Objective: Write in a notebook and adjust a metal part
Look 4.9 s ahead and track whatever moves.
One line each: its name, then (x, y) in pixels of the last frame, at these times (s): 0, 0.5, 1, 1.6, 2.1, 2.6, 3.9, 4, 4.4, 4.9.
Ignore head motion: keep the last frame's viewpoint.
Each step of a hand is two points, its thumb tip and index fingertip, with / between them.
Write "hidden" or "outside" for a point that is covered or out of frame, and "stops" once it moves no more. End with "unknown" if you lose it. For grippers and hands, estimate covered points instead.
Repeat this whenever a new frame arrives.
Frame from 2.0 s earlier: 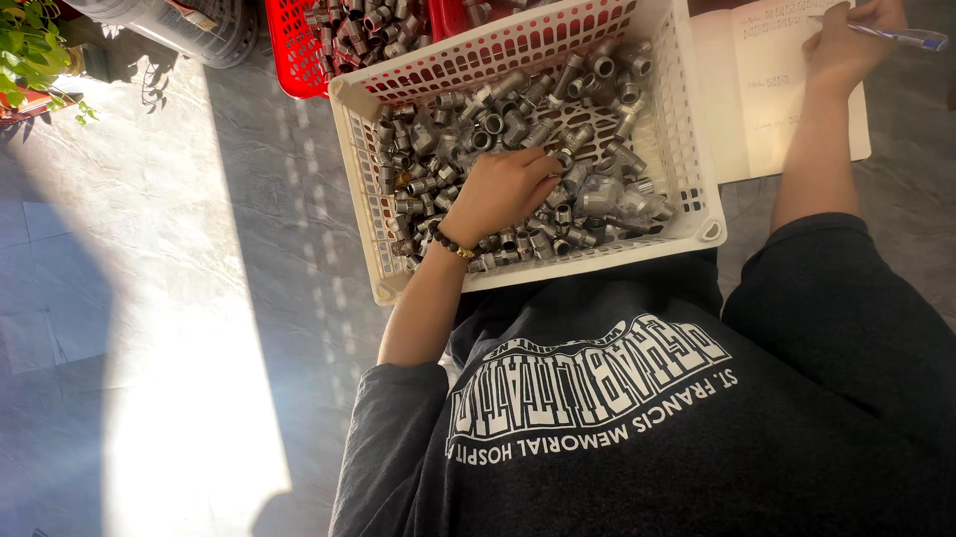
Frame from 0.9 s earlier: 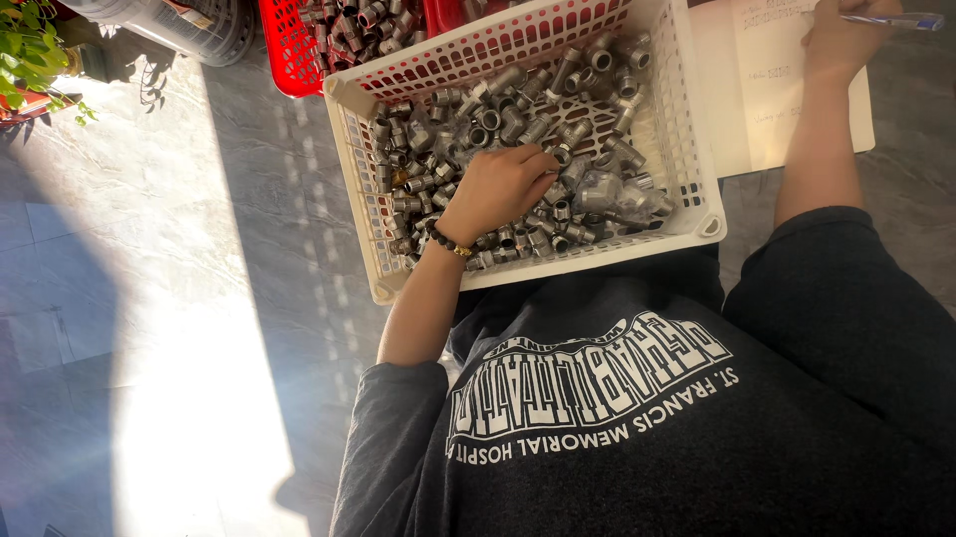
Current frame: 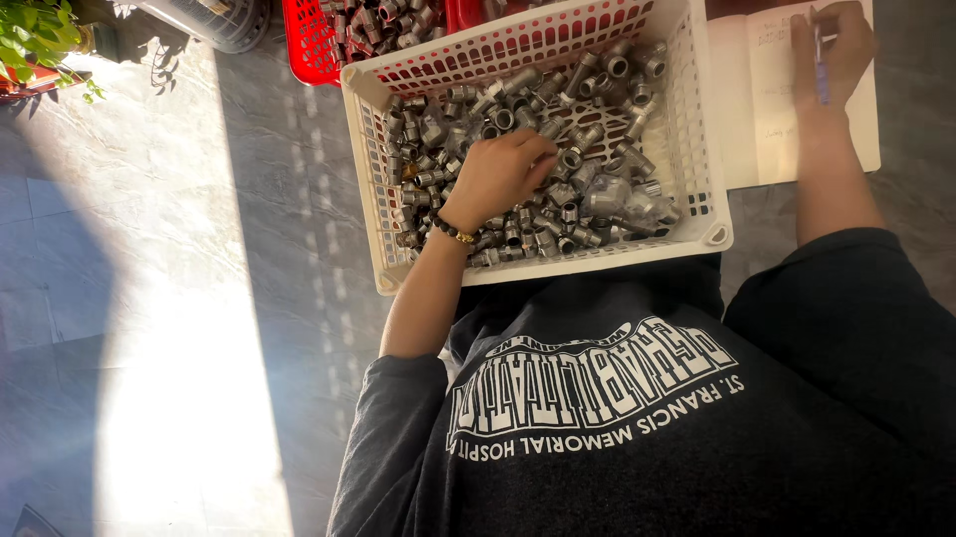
blue and clear ballpoint pen: (820, 60) (756, 72) stops
silver hex pipe fitting: hidden hidden hidden hidden hidden (527, 115) (550, 124) (550, 120) (544, 106) (544, 120)
left hand: (553, 158)/(552, 153) (523, 149)/(525, 152) (491, 181)/(493, 187) (491, 172)/(493, 184) (488, 180)/(489, 186) (518, 128)/(524, 117) (548, 131)/(553, 102) (547, 129)/(550, 97) (535, 122)/(536, 93) (548, 135)/(550, 104)
right hand: (812, 6)/(820, 17) (796, 31)/(776, 1) (570, 85)/(560, 73) (530, 195)/(528, 187) (533, 178)/(522, 173) (530, 150)/(516, 98) (535, 149)/(540, 118) (537, 148)/(543, 112) (552, 122)/(551, 87) (542, 135)/(536, 100)

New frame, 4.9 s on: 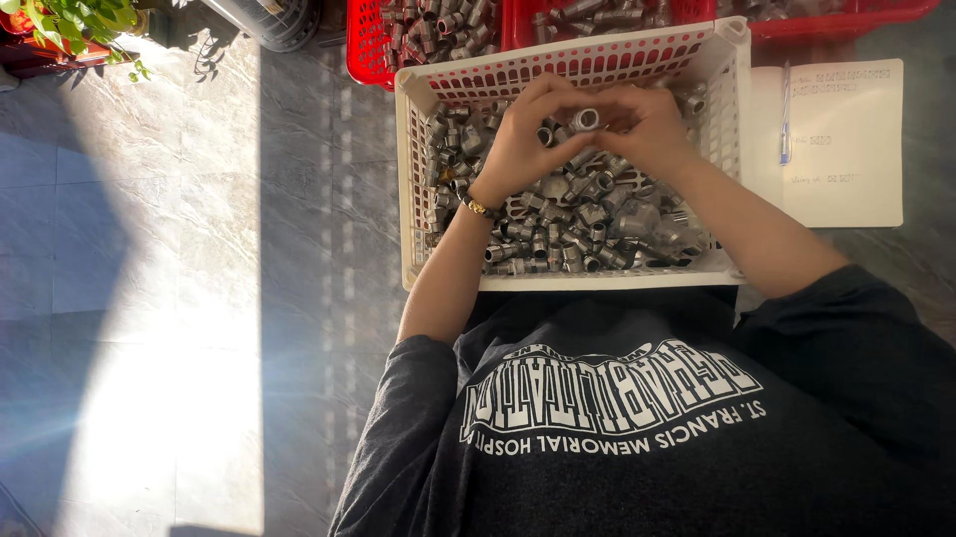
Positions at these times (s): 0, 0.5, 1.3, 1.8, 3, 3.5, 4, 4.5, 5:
blue and clear ballpoint pen: (786, 113) (786, 113) (786, 113) (786, 113) (786, 113) (786, 113) (786, 113) (768, 107) (868, 110)
silver hex pipe fitting: (587, 119) (588, 113) (596, 96) (593, 94) hidden hidden hidden hidden hidden
left hand: (592, 130)/(598, 101) (590, 126)/(594, 96) (579, 111)/(581, 84) (577, 108)/(577, 88) (574, 101)/(573, 68) (616, 174)/(624, 172) (615, 186)/(606, 183) (601, 196)/(604, 184) (597, 189)/(599, 181)
right hand: (581, 137)/(580, 103) (583, 125)/(581, 95) (600, 104)/(602, 84) (601, 101)/(602, 89) unknown

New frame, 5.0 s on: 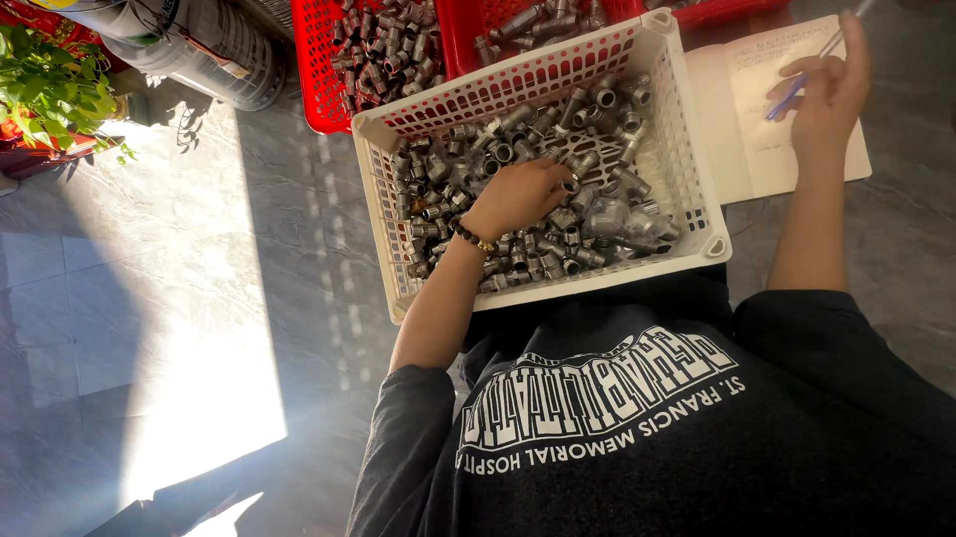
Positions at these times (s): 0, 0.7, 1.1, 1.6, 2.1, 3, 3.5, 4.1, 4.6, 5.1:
blue and clear ballpoint pen: (814, 67) (858, 39) (884, 47) (863, 55) (864, 61) (723, 114) stops
silver threaded pipe fitting: hidden hidden hidden hidden hidden hidden hidden (469, 123) (512, 118) (515, 120)
left hand: (563, 191)/(565, 183) (560, 192)/(566, 178) (557, 191)/(562, 180) (556, 189)/(560, 175) (556, 191)/(560, 178) (418, 161)/(425, 160) (406, 154)/(397, 137) (461, 121)/(461, 107) (507, 135)/(503, 106) (507, 134)/(504, 107)
right hand: (816, 74)/(831, 18) (843, 5)/(838, 25) (845, 12)/(859, 13) (829, 38)/(841, 46) (838, 46)/(846, 52) (766, 82)/(722, 67) unknown

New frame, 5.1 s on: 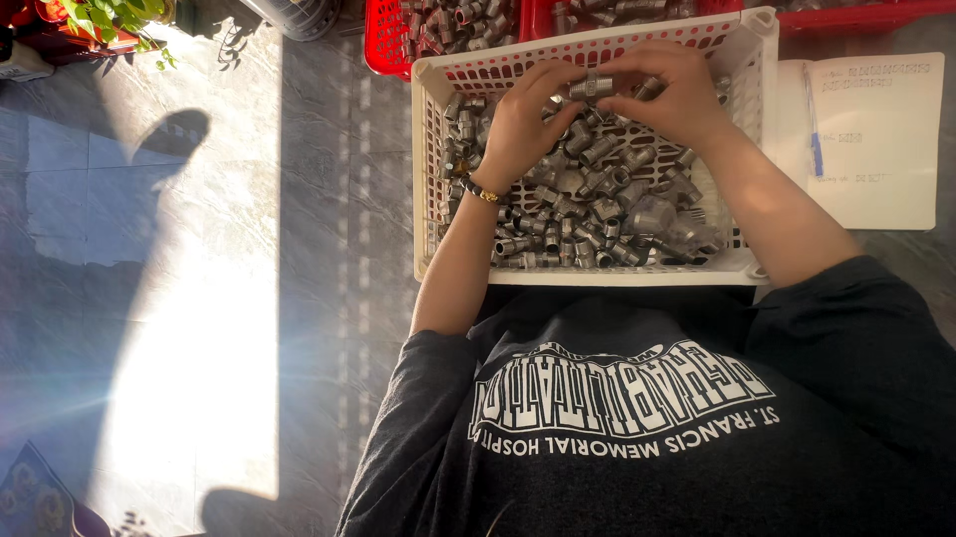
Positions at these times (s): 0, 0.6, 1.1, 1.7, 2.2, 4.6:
silver threaded pipe fitting: (592, 88) (589, 112) (593, 92) (590, 112) (597, 88) hidden
left hand: (578, 102)/(584, 72) (582, 123)/(596, 88) (582, 106)/(583, 75) (603, 122)/(600, 95) (584, 102)/(584, 76) (488, 17)/outside
right hand: (594, 106)/(597, 71) (579, 131)/(584, 98) (598, 113)/(608, 76) (582, 125)/(589, 103) (600, 98)/(603, 71) (632, 82)/(629, 58)

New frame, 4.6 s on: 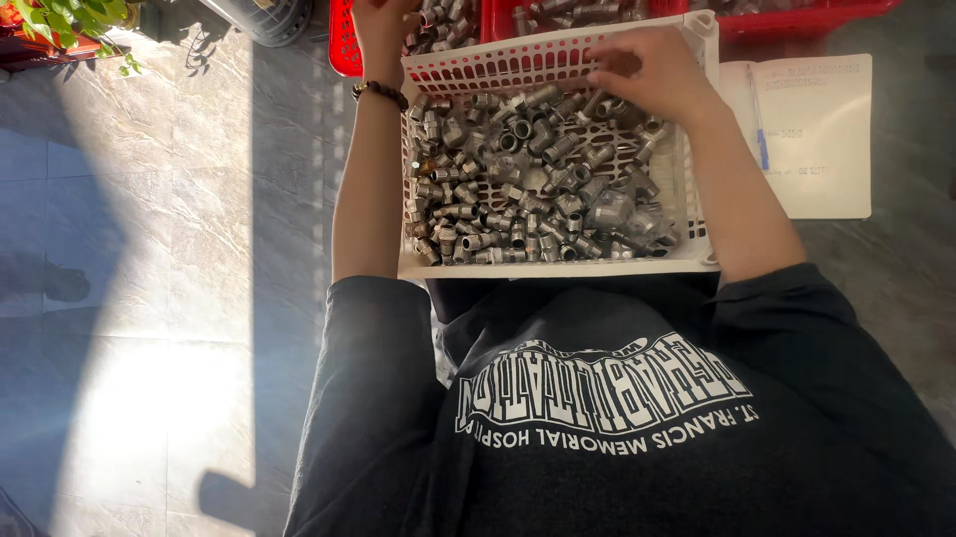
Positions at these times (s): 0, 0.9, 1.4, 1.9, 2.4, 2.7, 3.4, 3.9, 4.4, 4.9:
blue and clear ballpoint pen: (757, 119) (823, 89) (909, 85) (892, 102) (888, 107) (895, 107) (756, 127) stops
left hand: (453, 19)/outside (578, 245)/(581, 242) (576, 245)/(579, 242) (576, 249)/(577, 245) (578, 252)/(580, 249) (578, 252)/(579, 248) (580, 255)/(581, 251) (434, 140)/(444, 138) (430, 116)/(434, 113) (520, 109)/(515, 109)
right hand: (594, 82)/(591, 59) (815, 122)/(825, 91) (934, 52)/(912, 61) (864, 66)/(878, 82) (867, 83)/(876, 91) (862, 90)/(877, 94) (791, 100)/(760, 90) (650, 83)/(641, 81) (573, 126)/(566, 111) (550, 139)/(546, 83)

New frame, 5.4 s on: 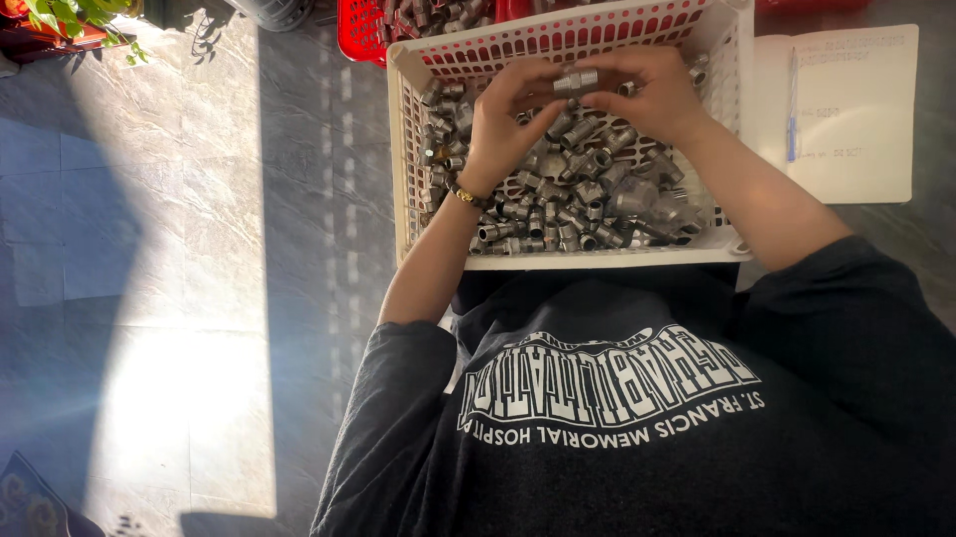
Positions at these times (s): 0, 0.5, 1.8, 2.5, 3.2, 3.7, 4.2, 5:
silver threaded pipe fitting: (575, 81) (576, 96) (577, 117) (578, 89) (572, 79) hidden hidden hidden
left hand: (565, 103)/(558, 69) (567, 111)/(569, 76) (581, 127)/(579, 95) (558, 106)/(561, 72) (553, 86)/(552, 60) unknown
right hand: (579, 100)/(576, 66) (576, 119)/(577, 80) (573, 116)/(567, 101) (586, 110)/(588, 71) (587, 110)/(582, 72) (575, 100)/(571, 95) (606, 68)/(605, 64) (780, 103)/(789, 106)

